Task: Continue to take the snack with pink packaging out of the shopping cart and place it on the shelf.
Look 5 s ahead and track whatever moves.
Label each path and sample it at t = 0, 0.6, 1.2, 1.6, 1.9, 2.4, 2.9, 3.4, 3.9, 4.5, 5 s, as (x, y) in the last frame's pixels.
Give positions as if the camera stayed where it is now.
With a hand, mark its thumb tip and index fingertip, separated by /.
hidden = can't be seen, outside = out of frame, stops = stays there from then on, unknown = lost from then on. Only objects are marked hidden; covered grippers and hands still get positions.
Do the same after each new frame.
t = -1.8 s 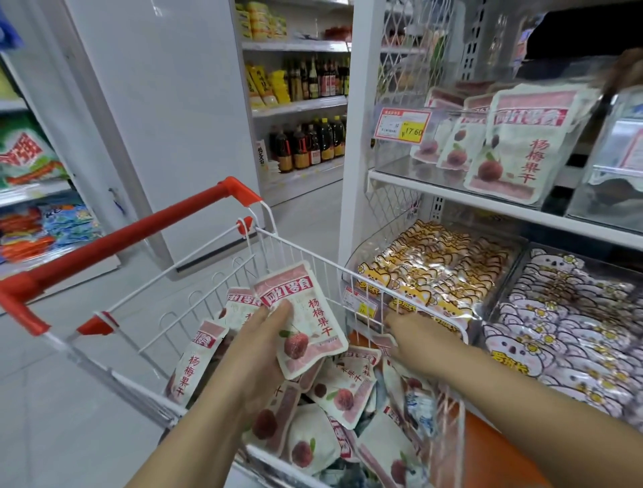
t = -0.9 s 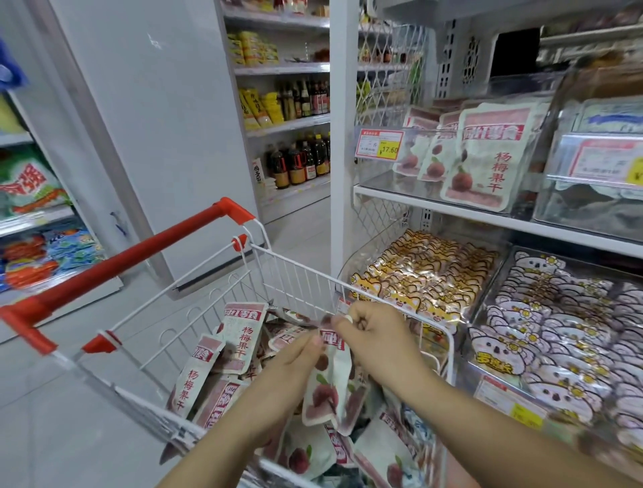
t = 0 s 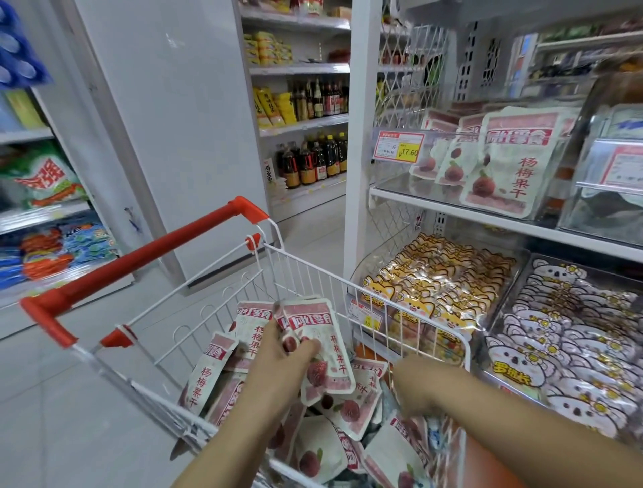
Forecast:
pink and white bayberry snack pouch: (306, 357) (314, 357) (324, 344) (404, 194) (446, 70) (440, 94) (437, 143) (437, 153) (437, 150) hidden hidden
pink and white bayberry snack pouch: (318, 344) (325, 348) (330, 339) (412, 195) (456, 73) (447, 96) (444, 145) (452, 161) (451, 164) hidden hidden
pink and white bayberry snack pouch: (394, 390) (375, 314) (335, 332) (427, 186) (474, 58) (457, 86) (453, 139) (459, 158) (453, 164) stops
left hand: (324, 336)/(304, 312) (321, 341)/(311, 329) (339, 340)/(326, 315) (418, 209)/(408, 146) (460, 90)/(463, 8) (449, 112)/(455, 69) (451, 159)/(424, 164) (453, 164)/(425, 163) (438, 170)/(434, 146) (440, 104)/(456, 72) (311, 320)/(322, 306)
right hand: (413, 409)/(420, 405) (403, 311)/(404, 305) (355, 337)/(364, 311) (441, 181)/(426, 124) (474, 67)/(478, 8) (455, 98)/(455, 62) (455, 141)/(456, 124) (459, 141)/(461, 115) (472, 139)/(485, 132) (448, 109)/(449, 102) (352, 335)/(347, 327)

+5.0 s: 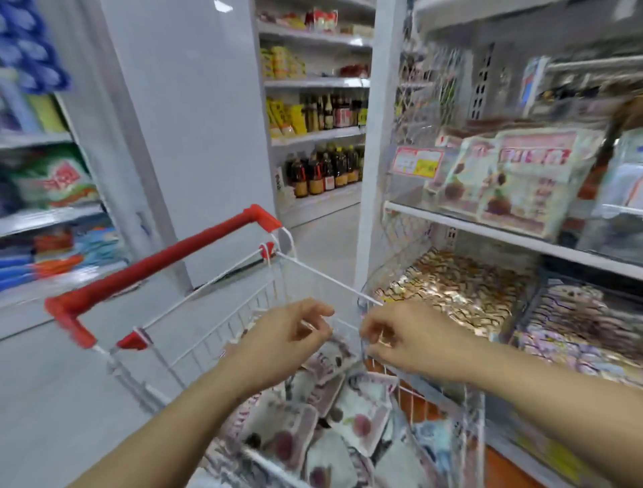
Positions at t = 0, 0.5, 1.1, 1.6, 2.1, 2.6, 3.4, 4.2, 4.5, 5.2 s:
pink and white bayberry snack pouch: (278, 431) (278, 435) (292, 309) (200, 295) (230, 315) (204, 319) (239, 333) (292, 326) (345, 267) (454, 83)
pink and white bayberry snack pouch: hidden hidden hidden (268, 351) (311, 303) (235, 306) (254, 327) (307, 327) (356, 279) (458, 92)
pink and white bayberry snack pouch: hidden (319, 361) (319, 361) (319, 361) (319, 361) (318, 358) (273, 321) (318, 329) (369, 290) (463, 98)
left hand: (324, 332)/(336, 318) (266, 348)/(286, 324) (297, 305)/(298, 301) (217, 297)/(218, 293) (227, 307)/(241, 300) (237, 308)/(219, 294) (257, 316)/(256, 302) (316, 333)/(298, 289) (362, 299)/(364, 218) (448, 120)/(441, 60)
right hand: (366, 350)/(360, 341) (286, 421)/(298, 420) (326, 311)/(323, 310) (265, 336)/(272, 346) (325, 283)/(319, 287) (311, 325)/(311, 313) (260, 335)/(265, 331) (326, 317)/(331, 235) (364, 299)/(348, 236) (455, 121)/(450, 55)

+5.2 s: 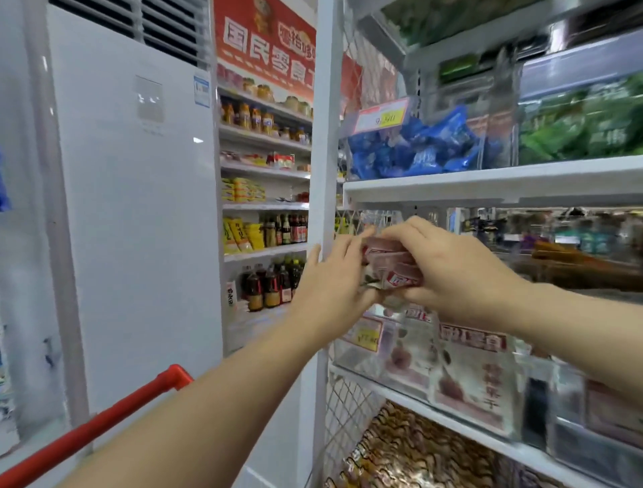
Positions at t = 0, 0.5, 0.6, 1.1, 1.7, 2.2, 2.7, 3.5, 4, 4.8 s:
pink and white bayberry snack pouch: (384, 264) (382, 288) (382, 290) (384, 312) (383, 331) (376, 328) (375, 331) (375, 324) stops
pink and white bayberry snack pouch: (389, 269) (387, 291) (387, 293) (389, 323) (385, 334) (373, 332) (372, 334) (372, 326) stops
pink and white bayberry snack pouch: (395, 274) (393, 295) (392, 299) (390, 332) (383, 337) (371, 334) (369, 336) (366, 332) stops
left hand: (384, 287)/(372, 233) (386, 304)/(371, 250) (386, 305)/(369, 271) (371, 298)/(378, 266) (399, 344)/(408, 301) (377, 329)/(410, 279) (373, 324)/(384, 286) (398, 293)/(404, 267) (283, 486)/(291, 451) outside
right hand: (391, 293)/(377, 236) (392, 323)/(382, 286) (390, 321)/(381, 291) (375, 311)/(378, 292) (431, 327)/(442, 317) (434, 319)/(419, 303) (436, 320)/(430, 306) (409, 291)/(411, 280) outside outside

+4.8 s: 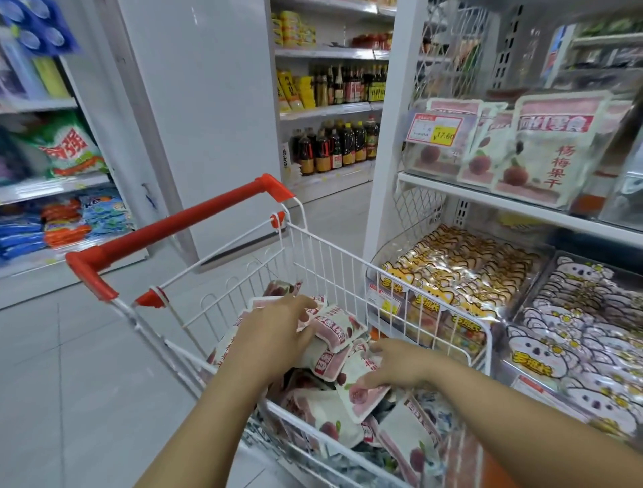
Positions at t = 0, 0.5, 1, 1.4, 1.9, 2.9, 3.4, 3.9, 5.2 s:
pink and white bayberry snack pouch: (360, 380) (360, 313) (280, 279) (275, 283) (310, 300) (498, 11) (480, 120) (478, 141) (486, 143)
pink and white bayberry snack pouch: (337, 327) (335, 329) (334, 330) (337, 334) (332, 302) (516, 7) (493, 123) (482, 150) (486, 151)
left hand: (317, 322)/(319, 301) (344, 300)/(346, 303) (278, 281)/(285, 282) (280, 288)/(280, 283) (309, 285)/(334, 291) (508, 59)/(498, 2) (483, 112)/(485, 91) (474, 130)/(454, 138) (340, 243)/(348, 227)
right hand: (356, 385)/(369, 353) (356, 324)/(359, 297) (366, 329)/(326, 303) (343, 349)/(331, 319) (328, 290)/(326, 280) (485, 42)/(496, 6) (476, 121)/(487, 114) (483, 135)/(479, 97) (361, 264)/(356, 253)

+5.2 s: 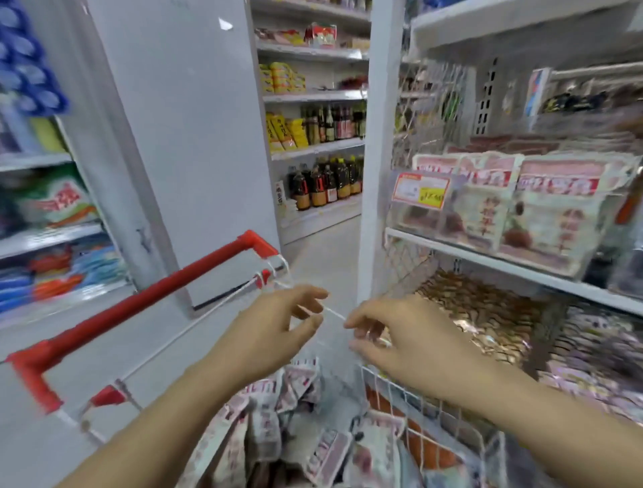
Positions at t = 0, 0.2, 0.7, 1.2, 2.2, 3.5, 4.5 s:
pink and white bayberry snack pouch: (213, 438) (213, 438) (211, 436) (238, 402) (171, 359) (325, 191) (343, 170)
pink and white bayberry snack pouch: (233, 453) (233, 453) (233, 453) (225, 412) (210, 335) (346, 175) (358, 169)
pink and white bayberry snack pouch: (263, 418) (263, 418) (263, 418) (263, 418) (257, 425) (434, 111) (417, 175)
left hand: (322, 317)/(330, 296) (266, 354)/(276, 331) (221, 354)/(232, 339) (220, 351)/(229, 334) (210, 354)/(192, 338) (339, 189)/(329, 171) (356, 181)/(352, 164)
right hand: (345, 346)/(340, 330) (307, 417)/(302, 403) (211, 421)/(233, 386) (246, 406)/(259, 373) (232, 418)/(265, 371) (433, 103)/(452, 98) (444, 166)/(433, 172)

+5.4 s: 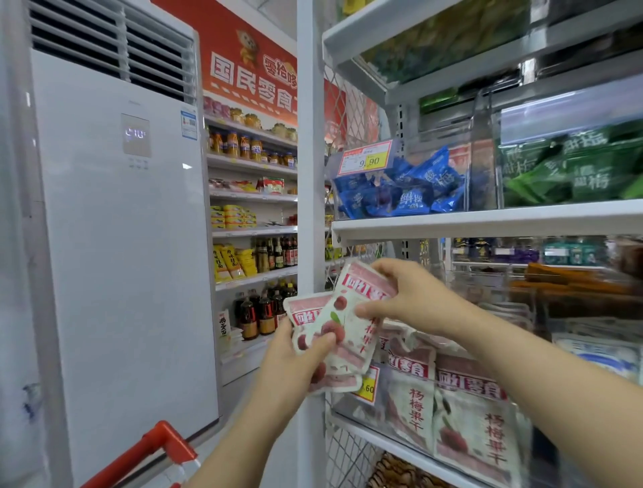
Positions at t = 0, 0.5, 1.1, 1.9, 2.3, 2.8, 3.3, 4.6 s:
pink and white bayberry snack pouch: (320, 344) (296, 345) (348, 334) (418, 368) (468, 397) (470, 418) (472, 413) (481, 392)
pink and white bayberry snack pouch: (354, 315) (358, 348) (359, 357) (362, 369) stops
left hand: (332, 341)/(323, 322) (300, 343)/(293, 328) (347, 333)/(347, 312) (413, 360)/(389, 372) (445, 368)/(432, 379) (448, 373)/(426, 379) (440, 363)/(434, 352) outside
right hand: (355, 315)/(360, 291) (349, 350)/(362, 328) (347, 315)/(343, 290) (418, 355)/(418, 338) (463, 356)/(488, 357) (476, 382)/(505, 379) (446, 358)/(444, 331) outside

